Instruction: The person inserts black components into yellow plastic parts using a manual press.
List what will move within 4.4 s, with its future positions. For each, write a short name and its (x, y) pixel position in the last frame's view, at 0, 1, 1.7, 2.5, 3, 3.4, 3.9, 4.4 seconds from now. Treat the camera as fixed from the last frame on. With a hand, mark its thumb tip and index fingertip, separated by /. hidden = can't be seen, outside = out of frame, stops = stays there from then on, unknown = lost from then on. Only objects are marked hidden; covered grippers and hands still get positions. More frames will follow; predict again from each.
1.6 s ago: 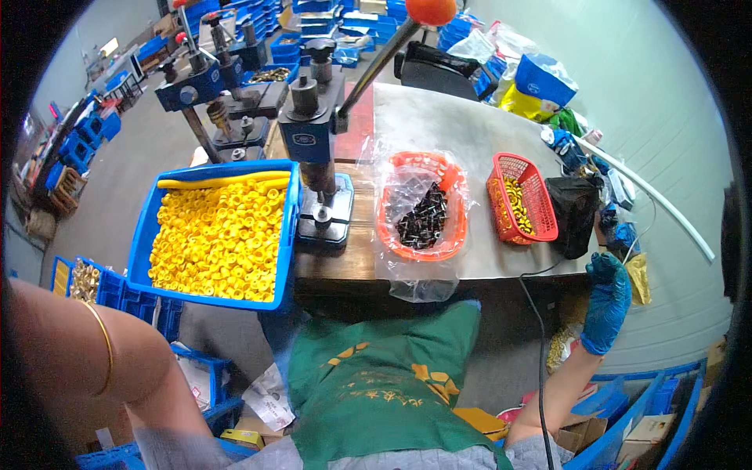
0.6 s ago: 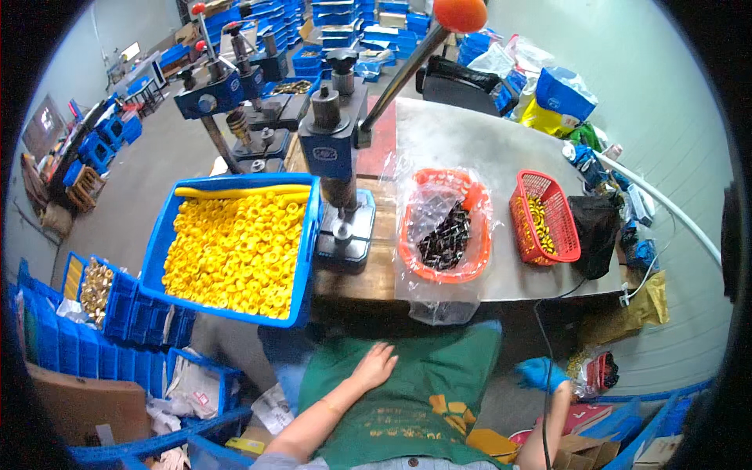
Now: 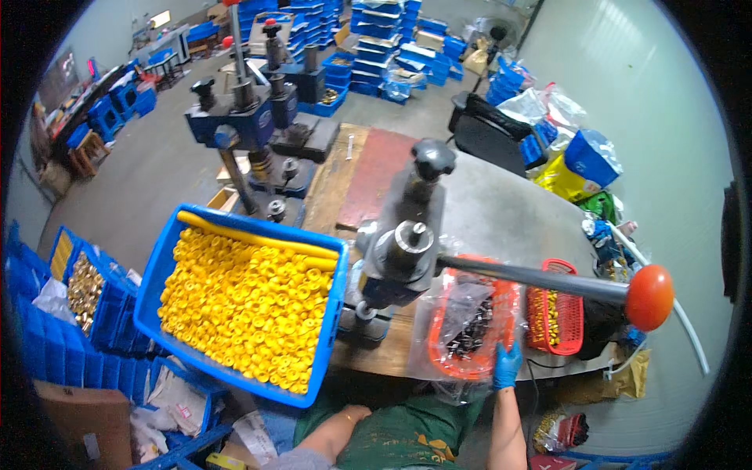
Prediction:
plastic-lined orange basket of black components: (472, 320) (478, 317) (478, 317) (478, 317) (479, 313) (493, 302) (495, 306) (488, 307)
blue manual press: (397, 268) (397, 268) (397, 268) (421, 282) (449, 282) stops
left hand: (371, 425)/(367, 422) (219, 359)/(202, 347) (353, 324)/(346, 295) (372, 345)/(346, 313) (322, 371)/(309, 340) (302, 378)/(297, 347) (306, 381)/(298, 352) (472, 325)/(470, 290)
right hand: (496, 344)/(501, 336) (301, 357)/(322, 319) (354, 339)/(357, 321) (398, 259)/(392, 248) (440, 357)/(456, 336) (456, 342)/(469, 326) (442, 305)/(439, 301) (512, 311)/(527, 295)

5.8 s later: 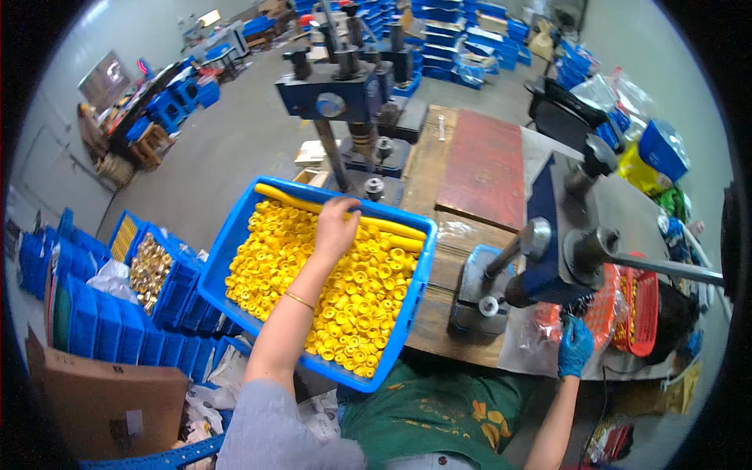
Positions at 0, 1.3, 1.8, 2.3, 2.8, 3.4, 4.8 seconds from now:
stack of nested yellow plastic caps: (277, 195) (277, 195) (277, 195) (277, 195) (277, 195) (277, 195) (291, 184)
left hand: (355, 215)/(353, 205) (270, 202)/(275, 189) (270, 207)/(277, 193) (274, 215)/(278, 196) (272, 213)/(278, 197) (261, 216)/(260, 211) (278, 215)/(281, 199)
right hand: (570, 324)/(571, 320) (580, 336)/(580, 347) (577, 347)/(584, 336) (578, 350)/(595, 336) (574, 348)/(585, 334) (584, 340)/(586, 337) (584, 346)/(587, 338)

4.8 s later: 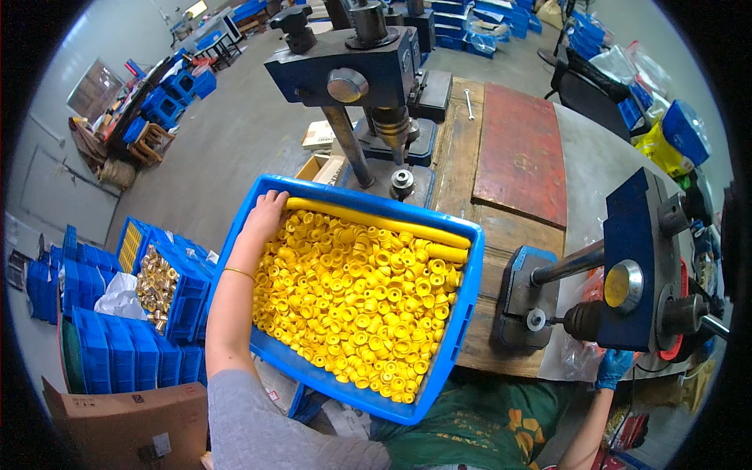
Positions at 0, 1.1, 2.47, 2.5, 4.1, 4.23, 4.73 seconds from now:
stack of nested yellow plastic caps: (298, 203) (278, 220) (528, 313) (527, 313) (511, 346) (512, 345) (523, 363)
left hand: (285, 213)/(288, 195) (273, 212)/(276, 203) (516, 296)/(523, 288) (513, 295)/(522, 288) (482, 338)/(505, 314) (480, 339)/(510, 315) (501, 364)/(525, 316)
right hand: (615, 346)/(619, 337) (613, 338)/(613, 346) (606, 331)/(607, 329) (605, 332)/(607, 329) (513, 358)/(528, 332) (511, 356)/(527, 331) (506, 361)/(524, 335)

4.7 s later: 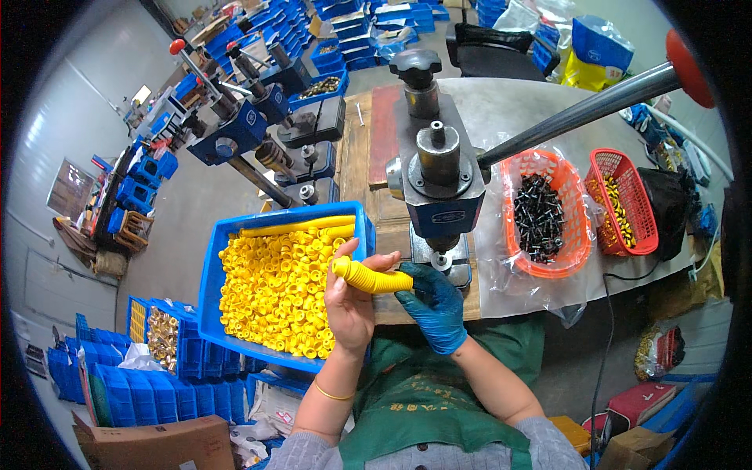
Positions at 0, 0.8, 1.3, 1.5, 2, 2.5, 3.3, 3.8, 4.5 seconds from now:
stack of nested yellow plastic caps: (372, 280) (336, 284) (366, 283) (385, 282) (405, 285) (413, 295) (413, 293) (412, 281) (433, 261)
left hand: (339, 279)/(359, 243) (291, 278)/(311, 263) (356, 277)/(351, 269) (375, 274)/(372, 267) (387, 272)/(391, 271) (399, 271)/(420, 274) (420, 277)/(422, 271) (429, 272)/(420, 265) (442, 264)/(440, 241)
right hand: (398, 296)/(405, 269) (362, 295)/(364, 271) (388, 292)/(390, 266) (402, 292)/(400, 267) (416, 299)/(414, 276) (411, 304)/(411, 283) (416, 296)/(413, 269) (432, 285)/(428, 261) (544, 227)/(542, 218)

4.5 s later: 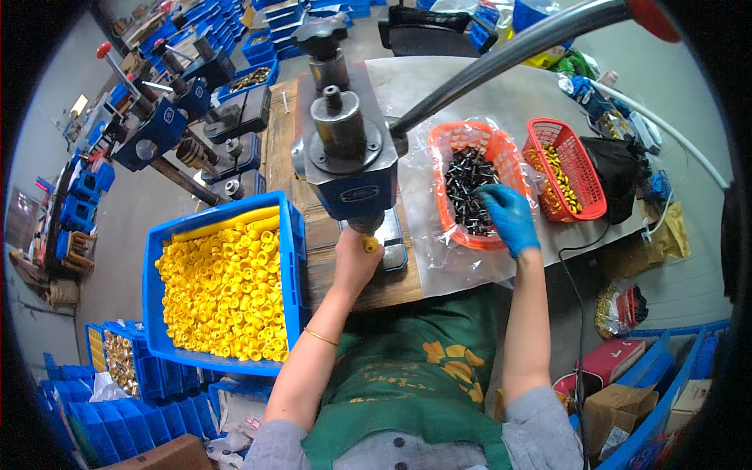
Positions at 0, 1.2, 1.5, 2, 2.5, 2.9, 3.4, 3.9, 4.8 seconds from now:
steel press lever with red ball knob: (523, 45) (523, 45) (523, 45) (523, 45) (523, 45) (523, 45) (454, 249) (543, 56) (529, 57)
stack of nested yellow plastic caps: (369, 243) (368, 242) (368, 242) (345, 242) (336, 267) (328, 284) (343, 275) (352, 259) (362, 242)
small black component: hidden hidden (397, 240) (387, 237) (374, 237) (375, 235) (375, 235) (375, 235) (396, 234)
yellow plastic cap: hidden hidden hidden (375, 241) (375, 241) (375, 241) (375, 241) (375, 241) (402, 234)
left hand: (379, 245)/(374, 222) (378, 247)/(369, 221) (379, 246)/(369, 218) (367, 242)/(348, 230) (353, 259)/(337, 250) (346, 277)/(329, 266) (355, 267)/(341, 257) (350, 250)/(340, 244) (378, 245)/(362, 228)
right hand: (484, 199)/(481, 190) (462, 184)/(463, 180) (403, 228)/(400, 224) (386, 229)/(388, 226) (379, 240)/(381, 231) (450, 160)/(449, 128) (500, 327)/(508, 242) (432, 179)/(421, 142) (393, 239)/(397, 223)

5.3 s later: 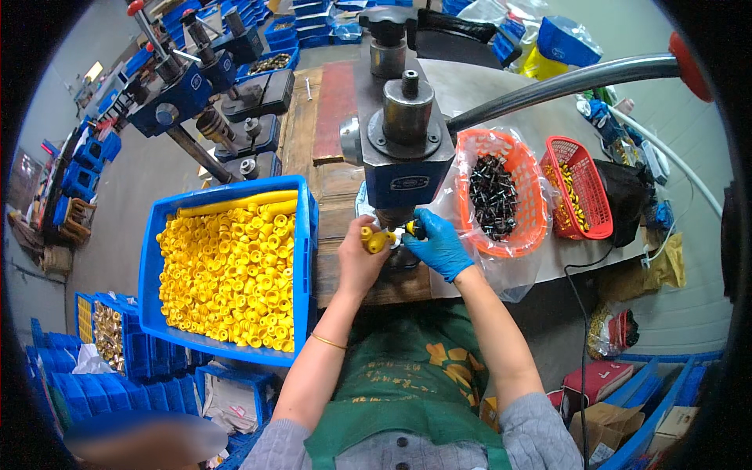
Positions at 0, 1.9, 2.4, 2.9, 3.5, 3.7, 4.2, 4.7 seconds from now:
steel press lever with red ball knob: (572, 81) (572, 81) (516, 239) (557, 67) (574, 88) stops
stack of nested yellow plastic caps: (375, 240) (347, 265) (358, 266) (351, 255) (356, 240) (376, 241) (371, 241) (350, 262)
small black component: hidden (387, 230) (387, 230) (387, 230) (396, 233) (498, 198) hidden hidden
yellow plastic cap: (389, 237) (387, 237) (387, 237) (387, 237) (466, 203) (494, 191) hidden hidden
left hand: (385, 241)/(369, 220) (364, 260)/(349, 247) (376, 262)/(360, 250) (371, 250)/(353, 239) (375, 236)/(355, 225) (388, 242)/(373, 230) (386, 245)/(373, 227) (371, 261)/(353, 245)
right hand: (405, 237)/(411, 219) (404, 231)/(406, 224) (564, 348)/(585, 244) (651, 141)/(620, 92) (394, 236)/(397, 220) (490, 205)/(502, 185) (556, 179)/(556, 169) (475, 211)/(478, 210)

